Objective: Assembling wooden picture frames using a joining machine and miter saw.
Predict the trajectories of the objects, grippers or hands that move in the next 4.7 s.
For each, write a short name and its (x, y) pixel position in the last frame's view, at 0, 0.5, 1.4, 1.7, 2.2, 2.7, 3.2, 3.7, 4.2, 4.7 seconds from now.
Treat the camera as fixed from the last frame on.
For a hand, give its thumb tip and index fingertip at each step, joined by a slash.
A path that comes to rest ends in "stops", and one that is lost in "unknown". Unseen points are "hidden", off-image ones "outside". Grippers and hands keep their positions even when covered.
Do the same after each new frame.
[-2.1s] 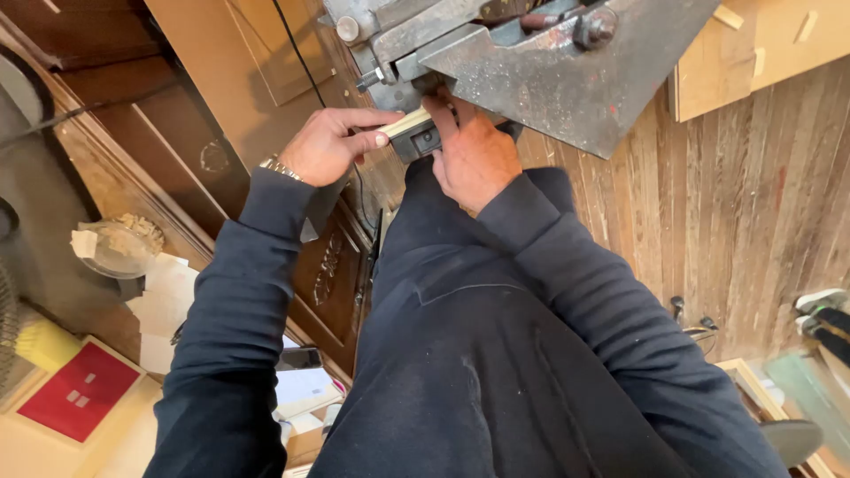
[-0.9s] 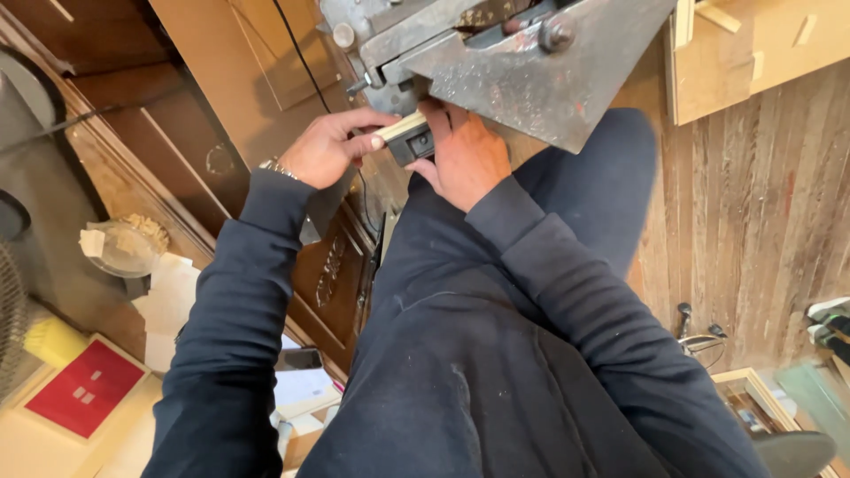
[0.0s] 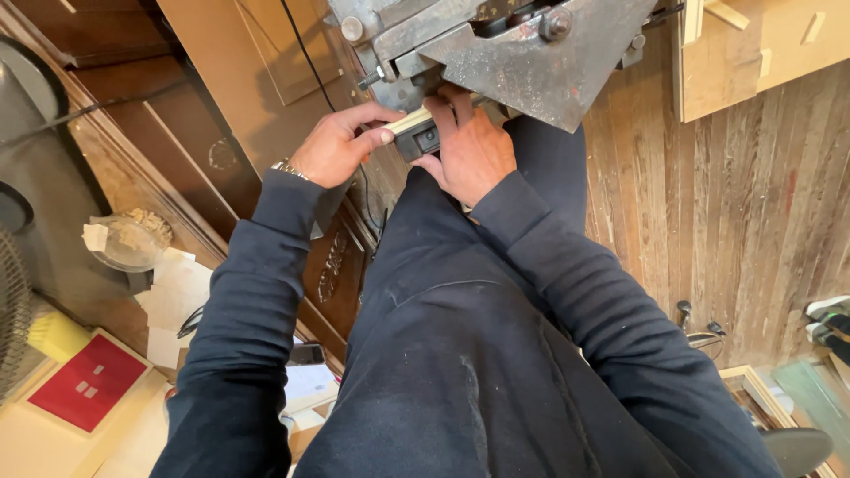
pale wooden frame moulding: (417, 118) (417, 119) (420, 115) (419, 115) (422, 116) (420, 118) (420, 118) (419, 118) (417, 120) (435, 109)
right hand: (416, 161)/(434, 99) (414, 166)/(430, 101) (417, 164)/(433, 100) (416, 163)/(433, 99) (417, 160)/(435, 98) (419, 166)/(433, 99) (420, 165)/(430, 100) (414, 170)/(428, 102) (412, 175)/(425, 104) (424, 140)/(463, 92)

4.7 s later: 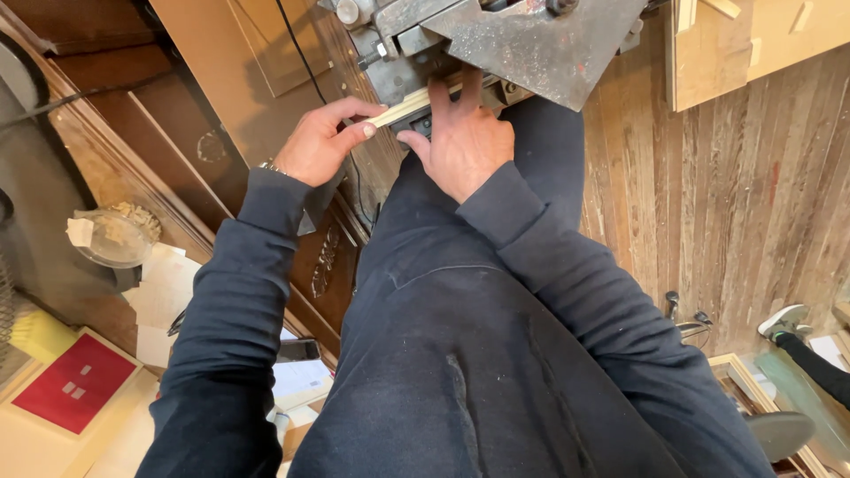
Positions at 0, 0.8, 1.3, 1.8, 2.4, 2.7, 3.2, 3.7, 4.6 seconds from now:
left hand: (369, 129)/(380, 111) (376, 129)/(385, 109) (372, 129)/(389, 104) (375, 129)/(395, 103) (377, 127)/(399, 102) stops
right hand: (405, 135)/(442, 85) (395, 163)/(406, 98) (399, 162)/(406, 97) (400, 165)/(408, 96) (401, 163)/(412, 94) (402, 162)/(412, 94) (404, 162)/(415, 93) (407, 165)/(417, 94) (401, 158)/(417, 88)

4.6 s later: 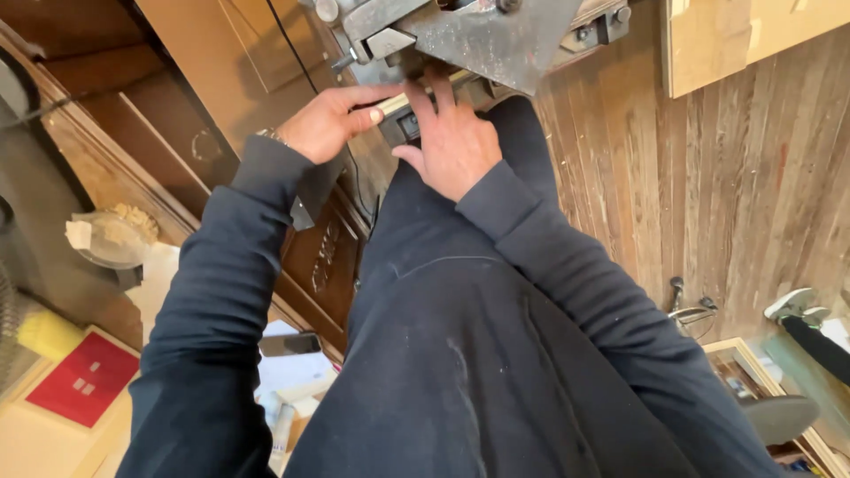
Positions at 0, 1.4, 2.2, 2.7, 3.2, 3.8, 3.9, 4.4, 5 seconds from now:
right hand: (399, 151)/(414, 80) (417, 131)/(446, 72) (420, 129)/(450, 70) (418, 135)/(443, 67) (400, 155)/(412, 84) (401, 138)/(418, 79) (400, 139)/(417, 82) (405, 133)/(417, 83) (403, 151)/(412, 82)

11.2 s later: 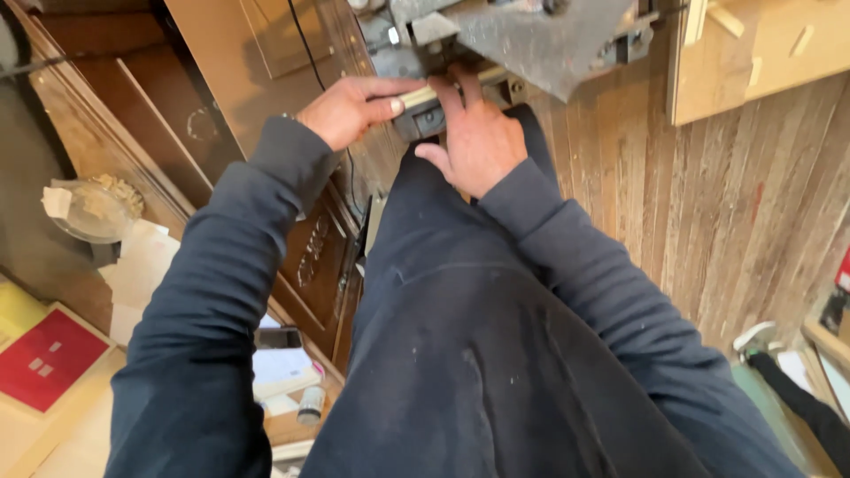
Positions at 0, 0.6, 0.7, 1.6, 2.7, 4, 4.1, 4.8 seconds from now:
pale wooden frame moulding: (430, 92) (398, 126) (395, 145) (600, 310) (636, 333) (705, 250) (710, 235) (837, 112)
left hand: (398, 108)/(418, 88) (348, 134)/(371, 113) (343, 153)/(364, 128) (532, 223)/(523, 178) (575, 221)/(570, 195) (623, 153)/(624, 119) (628, 141)/(629, 106) (721, 61)/(704, 58)
right hand: (422, 154)/(436, 78) (423, 133)/(402, 97) (410, 133)/(393, 107) (548, 273)/(537, 265) (575, 286)/(563, 283) (596, 228)/(576, 220) (592, 226)/(577, 214) (690, 144)/(690, 128)

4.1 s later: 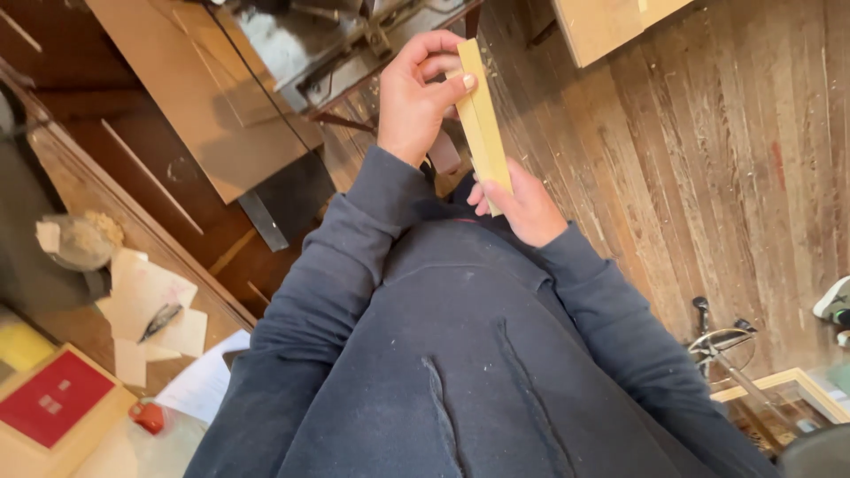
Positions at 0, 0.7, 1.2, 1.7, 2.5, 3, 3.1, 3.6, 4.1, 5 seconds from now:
pale wooden frame moulding: (483, 125) (535, 27) (572, 18) outside outside stops
thin wooden strip: hidden (534, 37) outside outside outside outside outside stops
small wood offcut: outside outside outside outside outside outside outside outside (661, 21) hidden
left hand: (469, 79)/(461, 46) outside outside (534, 49)/(519, 39) outside outside/(545, 28) (542, 14)/(548, 44) (536, 26)/(541, 53) (540, 42)/(546, 66) (521, 127)/(498, 151)
right hand: (487, 181)/(478, 174) (560, 80)/(560, 66) (611, 82)/(599, 90) (570, 11)/(557, 18) (592, 120)/(592, 134) (684, 26)/(681, 40) (688, 25)/(690, 28) outside (650, 32)/(665, 28) unknown

